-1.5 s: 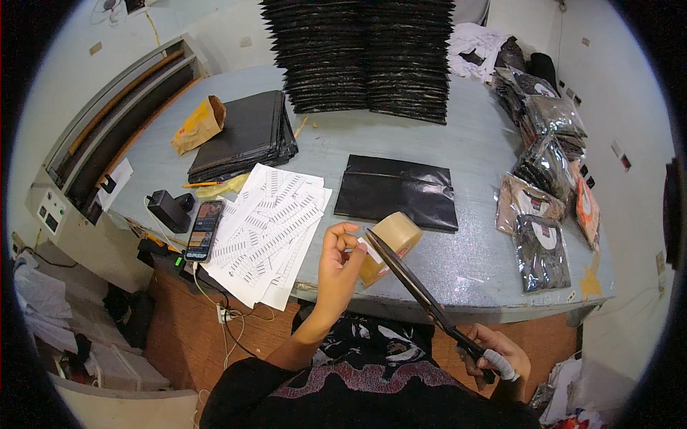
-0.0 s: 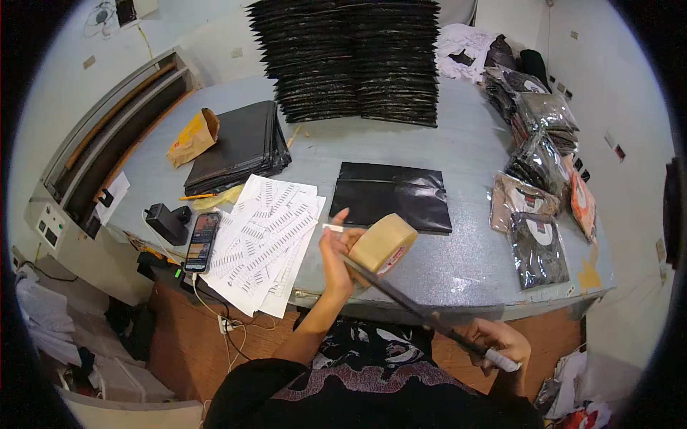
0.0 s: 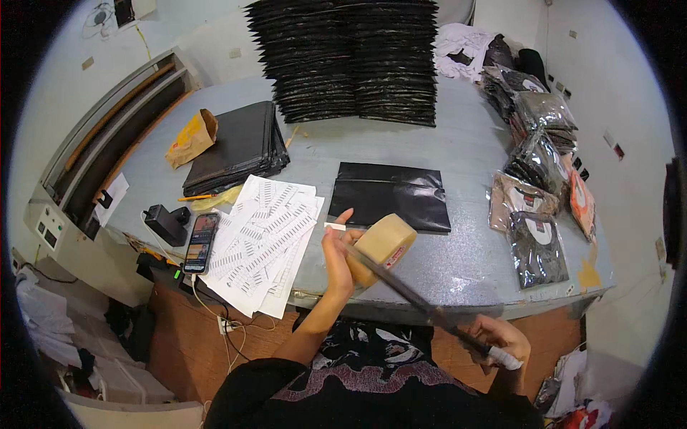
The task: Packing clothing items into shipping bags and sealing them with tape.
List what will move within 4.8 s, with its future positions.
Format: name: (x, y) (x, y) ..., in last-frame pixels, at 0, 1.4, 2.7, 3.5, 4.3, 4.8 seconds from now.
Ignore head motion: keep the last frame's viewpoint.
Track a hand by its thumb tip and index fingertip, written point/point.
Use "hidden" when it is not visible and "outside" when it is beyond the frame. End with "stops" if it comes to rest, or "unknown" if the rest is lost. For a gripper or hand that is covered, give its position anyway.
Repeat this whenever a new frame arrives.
roll of clear packing tape: (382, 248) (496, 238) stops
large black scissors with white-wrapped handle: (436, 315) (492, 270) (495, 276) stops
small white label strip with clear tape: (336, 226) (480, 231) (380, 200) (380, 180) (391, 182) (382, 206)
left hand: (319, 229)/(340, 213) (472, 228)/(481, 218) (363, 182)/(375, 171) (375, 182)/(361, 159) (375, 194)/(372, 183) (390, 231)/(385, 222)
right hand: (476, 360)/(473, 342) (490, 285)/(505, 279) (391, 203)/(396, 184) (395, 178)/(395, 175) (406, 189)/(403, 188) (397, 229)/(399, 219)

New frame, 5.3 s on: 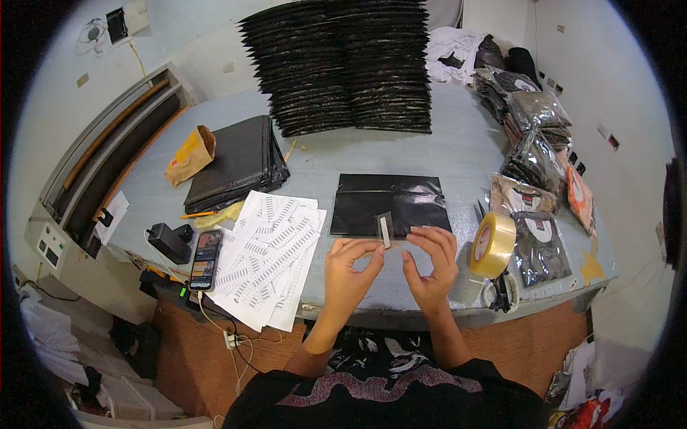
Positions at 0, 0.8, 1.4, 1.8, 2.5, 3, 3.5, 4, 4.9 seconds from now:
small white label strip with clear tape: (384, 232) (382, 241) (393, 274) (394, 276) (409, 286) (411, 291) (411, 290) (426, 275) (416, 265)
left hand: (381, 251)/(379, 247) (385, 261)/(382, 258) (388, 277)/(387, 276) (391, 279)/(387, 280) (393, 300)/(384, 300) (391, 309)/(385, 309) (388, 310)/(380, 309) (378, 305)/(377, 308) (377, 303)/(387, 292)
right hand: (405, 254)/(409, 241) (400, 262)/(401, 256) (401, 273)/(400, 269) (401, 279)/(404, 273) (420, 281)/(424, 278) (425, 284)/(428, 282) (424, 284)/(426, 283) (434, 270)/(435, 271) (429, 269)/(425, 264)

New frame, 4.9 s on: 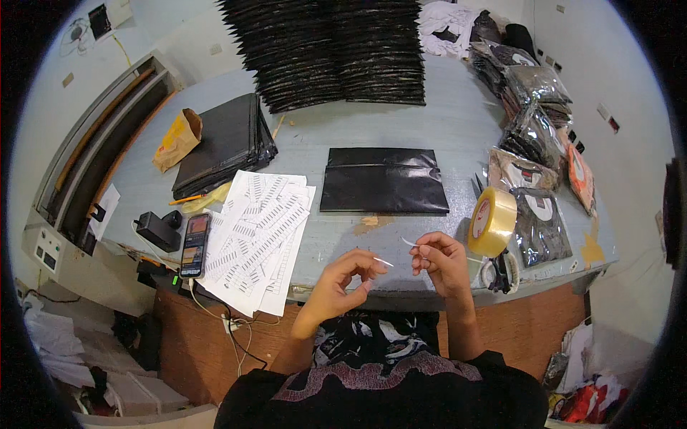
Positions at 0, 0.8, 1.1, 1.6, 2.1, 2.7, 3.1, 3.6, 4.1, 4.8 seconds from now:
small white label strip with clear tape: (410, 243) (423, 235) (414, 253) (397, 246) (386, 246) (384, 246) (383, 246) (406, 239) (413, 219) (386, 257)
left hand: (369, 284)/(380, 272) (377, 269)/(386, 246) (377, 265)/(381, 239) (376, 261)/(376, 235) (379, 260)/(380, 237) (378, 260)/(380, 238) (378, 261)/(380, 238) (379, 264)/(383, 239) (375, 264)/(372, 233) (373, 263)/(367, 226)
right hand: (424, 247)/(420, 242) (428, 240)/(425, 233) (423, 245)/(420, 245) (401, 254)/(396, 262) (393, 251)/(389, 264) (392, 250)/(389, 264) (392, 250)/(390, 264) (414, 232)/(407, 247) (417, 228)/(412, 236) (393, 257)/(394, 258)

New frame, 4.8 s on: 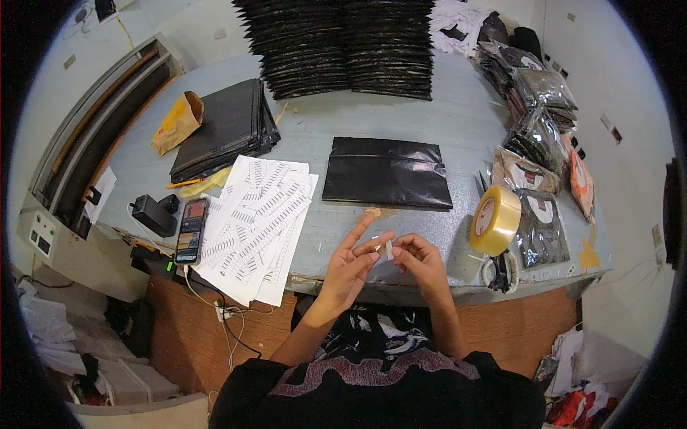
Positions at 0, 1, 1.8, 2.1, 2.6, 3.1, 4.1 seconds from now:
small white label strip with clear tape: (389, 250) (403, 243) (408, 239) (406, 235) (386, 245) (383, 251) (383, 250)
right hand: (396, 250)/(396, 251) (408, 244)/(411, 232) (414, 235)/(412, 227) (410, 236)/(408, 228) (398, 246)/(400, 239) (389, 250)/(389, 242) (391, 249)/(390, 242)

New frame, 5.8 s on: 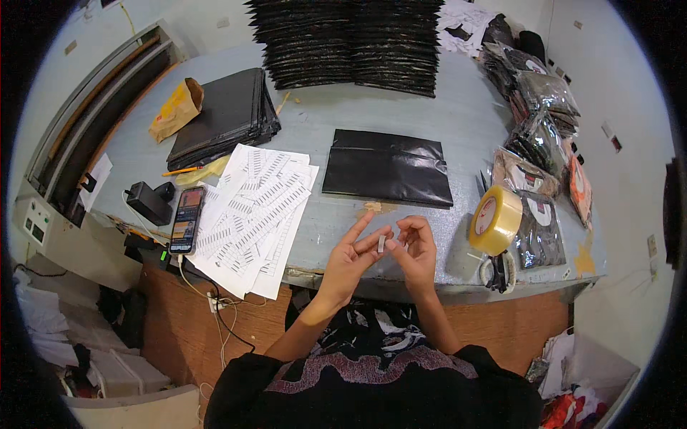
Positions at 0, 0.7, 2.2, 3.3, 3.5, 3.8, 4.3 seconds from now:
small white label strip with clear tape: (381, 243) (386, 243) (388, 245) (405, 240) (399, 240) stops
left hand: (379, 252)/(371, 215) (380, 251)/(372, 211) (381, 254)/(375, 214) (373, 241)/(377, 219) (386, 243)/(390, 229) (391, 247)/(392, 246) (388, 249)/(387, 249)
right hand: (391, 243)/(402, 224) (392, 233)/(398, 229) (394, 242)/(399, 228) (417, 233)/(417, 235) (410, 235)/(410, 236) stops

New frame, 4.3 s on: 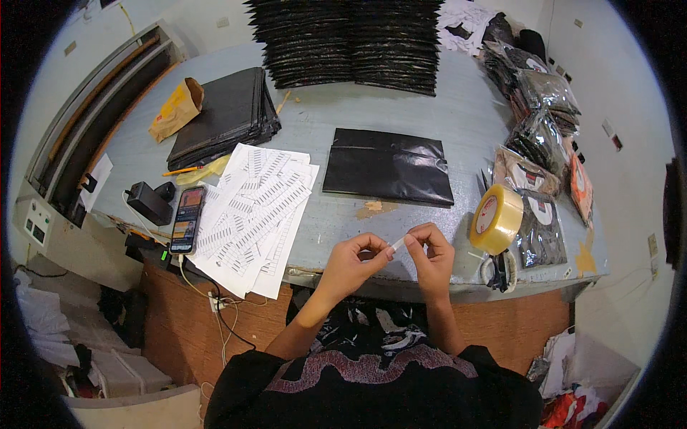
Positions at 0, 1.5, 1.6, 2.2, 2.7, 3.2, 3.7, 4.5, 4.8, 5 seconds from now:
small white label strip with clear tape: (398, 245) (409, 246) (409, 246) (406, 244) (396, 239) (397, 237) (385, 248) (386, 252) stops
left hand: (389, 251)/(387, 251) (388, 262)/(393, 257) (389, 261)/(393, 255) (386, 252)/(391, 252) (379, 251)/(380, 253) (378, 250)/(381, 248) (378, 255)/(377, 251) (380, 258)/(377, 252) stops
right hand: (408, 239)/(410, 241) (422, 235)/(421, 239) (423, 234)/(423, 238) (420, 233)/(419, 237) (441, 219)/(426, 221) (403, 258)/(404, 249) (395, 258)/(395, 248) (395, 257)/(395, 252) stops

